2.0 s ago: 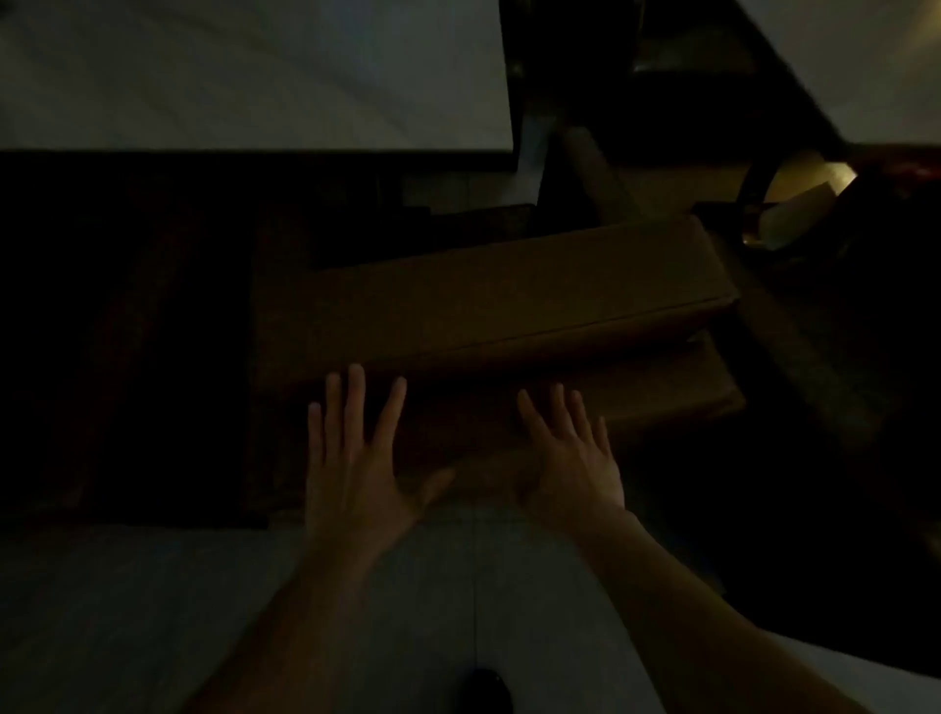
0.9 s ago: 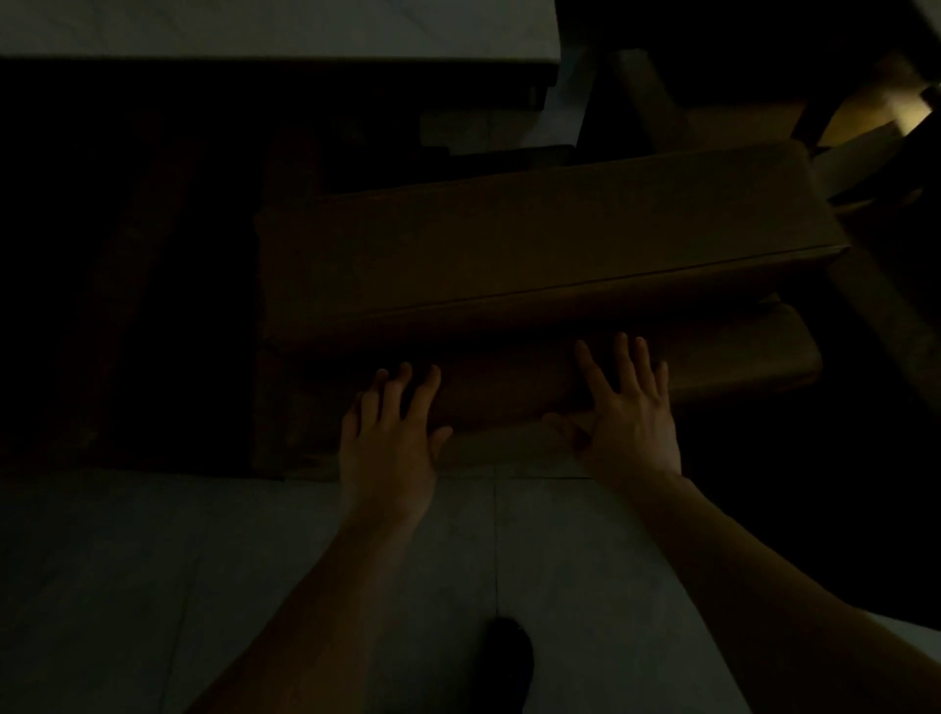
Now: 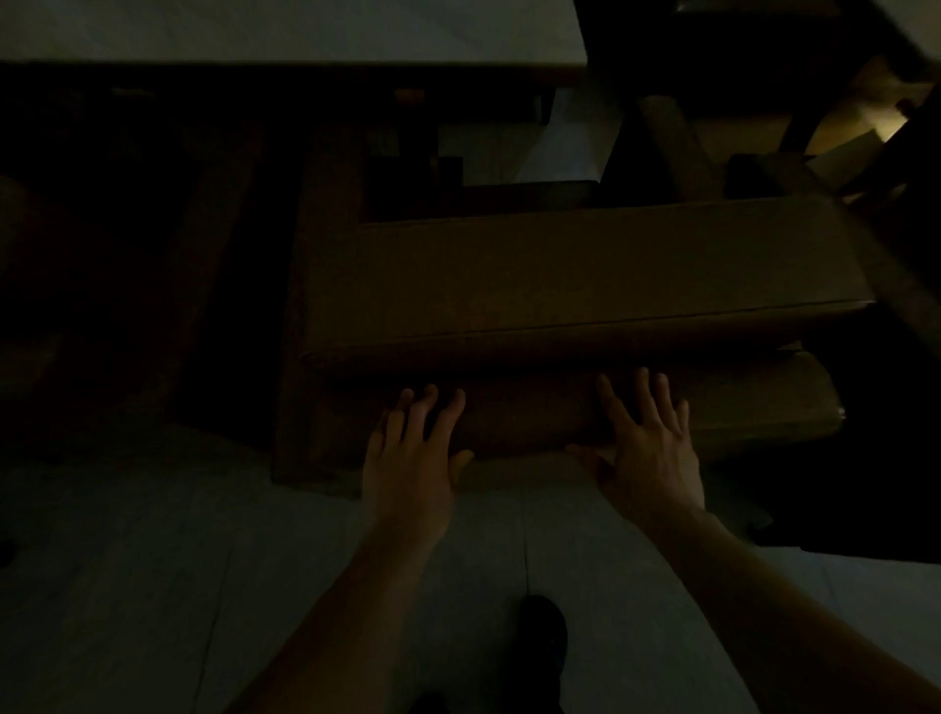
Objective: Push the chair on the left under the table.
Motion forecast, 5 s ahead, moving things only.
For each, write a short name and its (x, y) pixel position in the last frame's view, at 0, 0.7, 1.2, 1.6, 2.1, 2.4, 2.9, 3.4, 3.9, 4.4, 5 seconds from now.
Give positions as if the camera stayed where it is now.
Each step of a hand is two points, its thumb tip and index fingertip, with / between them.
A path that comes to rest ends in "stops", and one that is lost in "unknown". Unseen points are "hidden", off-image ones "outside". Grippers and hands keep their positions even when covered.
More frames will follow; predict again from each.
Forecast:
brown leather armchair: (573, 287) (557, 264) (550, 254) (525, 270) stops
brown leather armchair: (900, 309) (900, 309) (900, 309) (900, 309) (900, 309) (900, 309) (900, 309) (900, 309) (900, 309) outside outside
left hand: (466, 451)/(452, 395) (451, 420)/(442, 366) (451, 416)/(426, 354) (477, 421)/(432, 330) (719, 604)/(600, 350) outside unknown
right hand: (569, 439)/(608, 373) (550, 417)/(589, 351) (549, 426)/(581, 342) (577, 449)/(625, 347) (844, 628)/(907, 407) outside unknown

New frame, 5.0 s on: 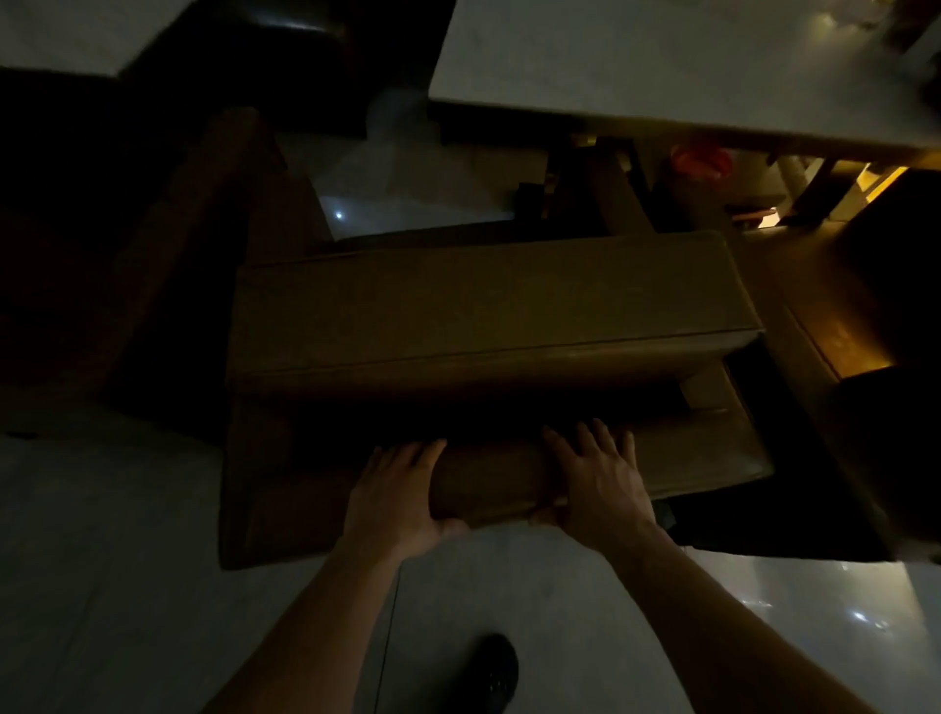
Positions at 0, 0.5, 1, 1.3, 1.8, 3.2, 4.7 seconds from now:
brown leather armchair: (493, 317) (498, 331) (495, 335) (491, 290) (489, 268) (483, 286) (483, 286)
brown leather armchair: (882, 368) (882, 368) (882, 368) (882, 368) (882, 368) (882, 368) outside
left hand: (471, 520)/(444, 428) (425, 568)/(406, 469) (414, 556)/(403, 453) (406, 490)/(401, 397) (399, 432)/(392, 349) outside outside
right hand: (529, 508)/(547, 415) (491, 566)/(517, 464) (494, 540)/(506, 449) (473, 481)/(498, 394) (457, 429)/(485, 348) outside outside

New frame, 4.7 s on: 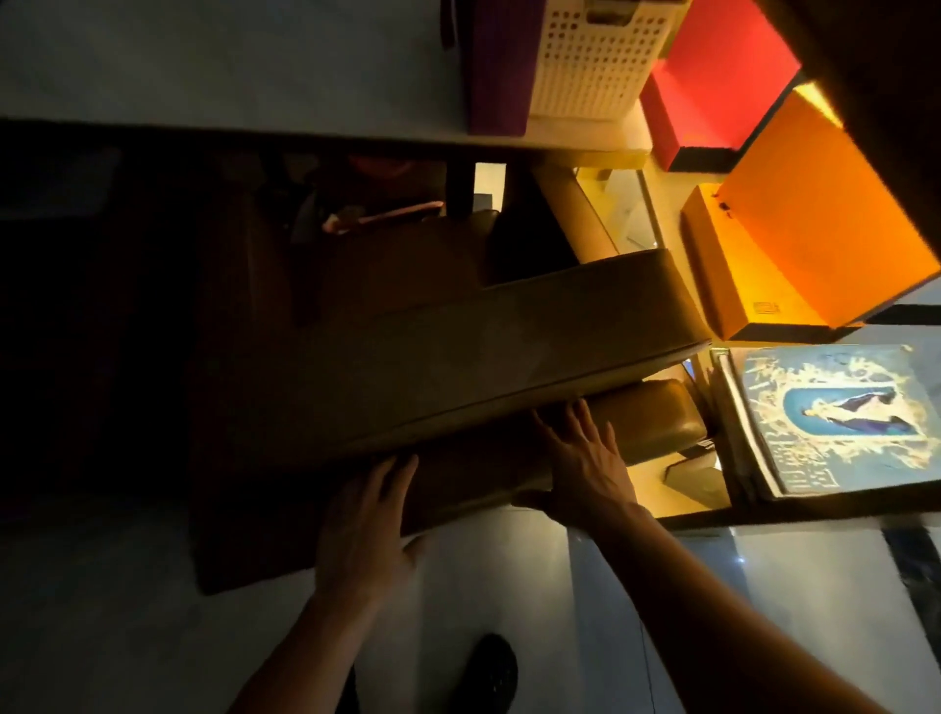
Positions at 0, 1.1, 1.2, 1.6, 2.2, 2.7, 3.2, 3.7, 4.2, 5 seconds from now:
brown leather armchair: (456, 361) (433, 434) (429, 446) (431, 445) (449, 344) (453, 320) (458, 320) (461, 314) (462, 326) (500, 318)
left hand: (440, 528)/(413, 450) (326, 649)/(326, 572) (307, 672)/(309, 594) (285, 710)/(299, 608) (329, 518)/(332, 451) (333, 492)/(337, 428) (327, 502)/(331, 438) (328, 498)/(332, 432) (329, 497)/(332, 432) (174, 561)/(159, 463)
right hand: (513, 496)/(531, 399) (418, 657)/(487, 566) (400, 686)/(478, 598) (386, 689)/(458, 576) (409, 525)/(467, 444) (414, 502)/(471, 425) (409, 514)/(468, 436) (405, 510)/(466, 433) (409, 508)/(465, 431) (256, 554)/(317, 466)

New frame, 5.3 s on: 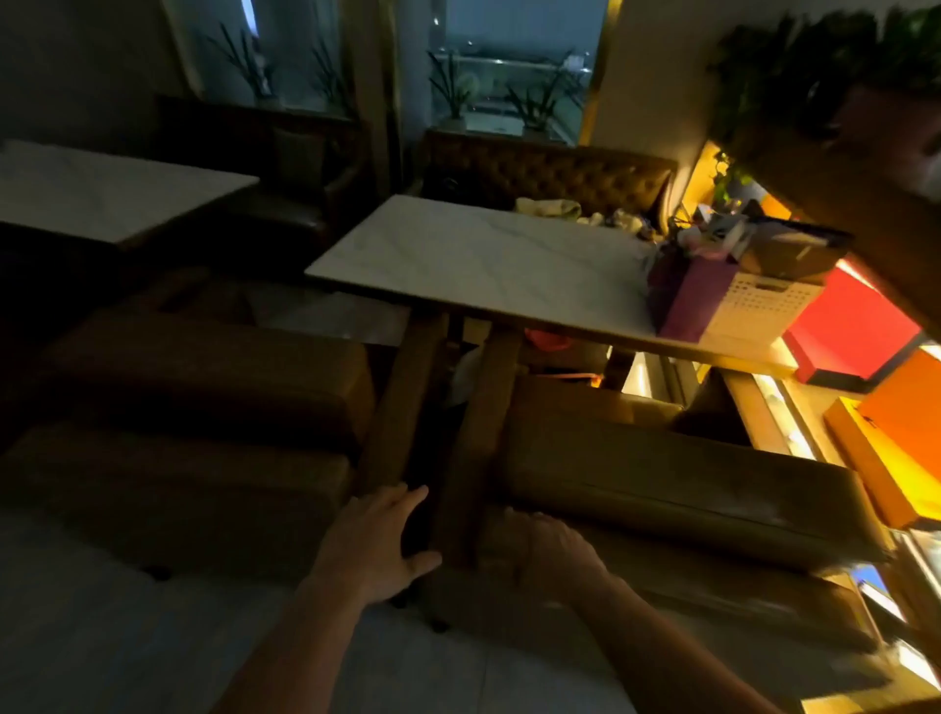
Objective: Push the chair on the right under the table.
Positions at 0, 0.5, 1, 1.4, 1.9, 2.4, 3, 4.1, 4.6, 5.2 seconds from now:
brown leather armchair: (221, 383) (221, 383) (221, 383) (221, 383) (239, 367) (236, 377) (253, 361) (265, 360) (269, 359) (80, 345)
left hand: (445, 549)/(429, 476) (171, 542)/(163, 467) (66, 473)/(65, 423) (102, 457)/(119, 411) (125, 462)/(141, 419) (98, 476)/(120, 434) (123, 447)/(143, 410) (119, 444)/(141, 406) (119, 444)/(139, 403) (43, 400)/(69, 365)
right hand: (491, 567)/(505, 510) (243, 548)/(267, 506) (183, 487)/(211, 442) (222, 477)/(261, 428) (208, 476)/(260, 429) (175, 497)/(238, 454) (192, 471)/(249, 427) (191, 471)/(247, 427) (187, 470)/(246, 427) (97, 428)/(163, 397)

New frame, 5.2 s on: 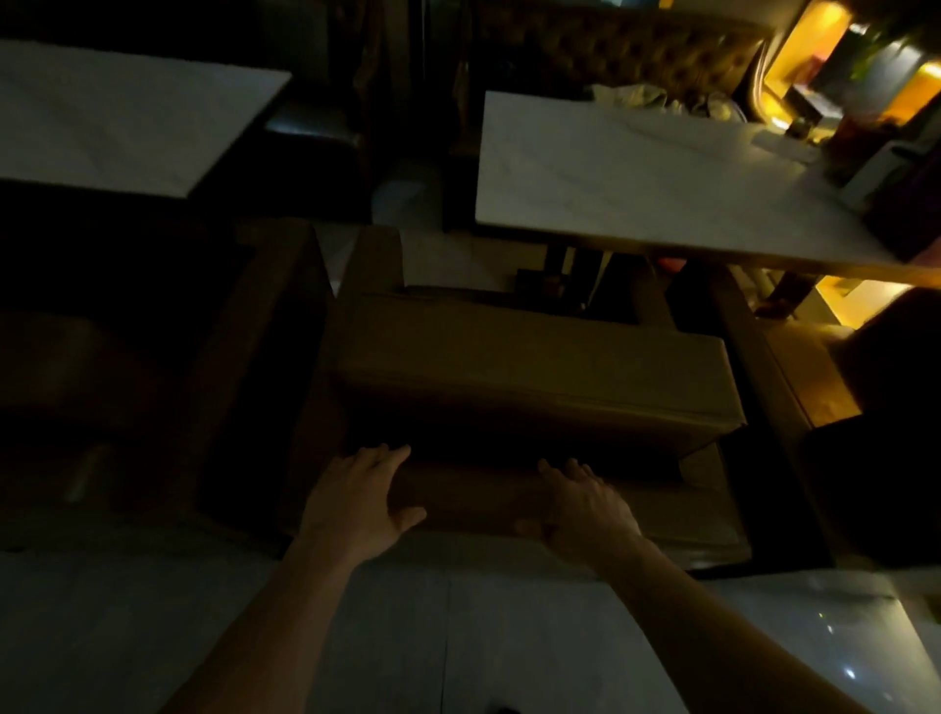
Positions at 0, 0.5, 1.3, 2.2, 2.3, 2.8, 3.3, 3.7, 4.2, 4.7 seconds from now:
brown leather armchair: (88, 375) (88, 375) (88, 375) (51, 358) (53, 357) (46, 383) (29, 375) (19, 353) outside outside
left hand: (431, 503)/(407, 434) (50, 522)/(50, 421) outside outside outside outside outside outside outside outside
right hand: (517, 524)/(543, 453) (123, 523)/(199, 426) outside outside outside outside outside outside outside outside

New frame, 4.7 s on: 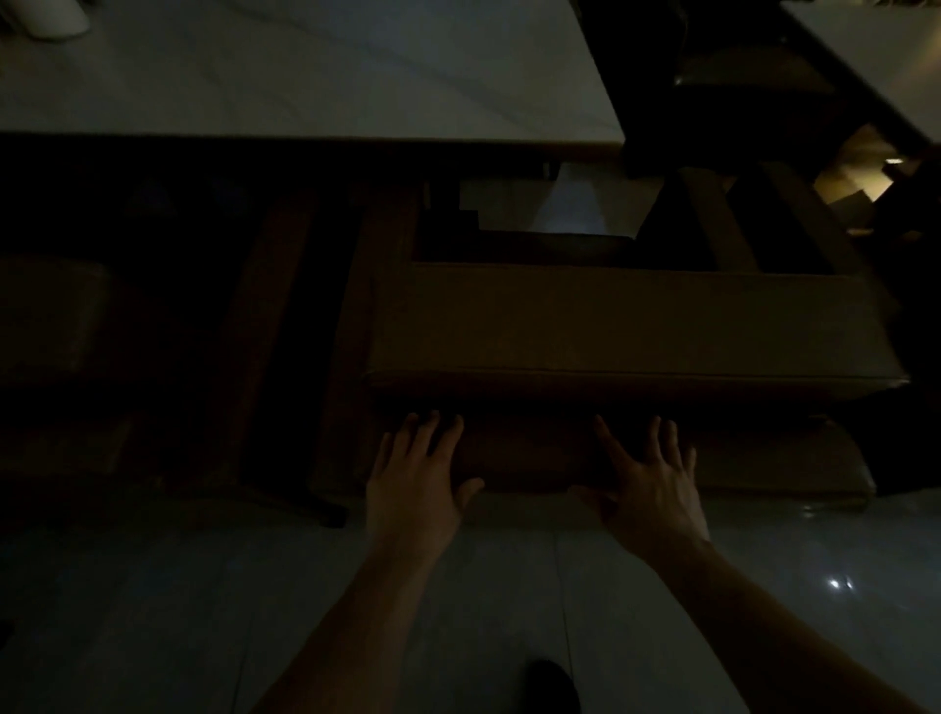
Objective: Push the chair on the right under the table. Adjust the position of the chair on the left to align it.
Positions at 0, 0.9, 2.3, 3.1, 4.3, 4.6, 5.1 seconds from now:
brown leather armchair: (625, 331) (622, 340) (610, 340) (576, 332) stops
left hand: (482, 475)/(457, 414) (476, 474)/(456, 418) (464, 469)/(445, 421) (578, 544)/(525, 448) (695, 474)/(674, 416) (727, 470)/(690, 405) outside
right hand: (574, 481)/(603, 413) (564, 477)/(595, 412) (562, 477)/(590, 411) (748, 571)/(773, 473) (770, 477)/(771, 410) (804, 492)/(808, 416) outside

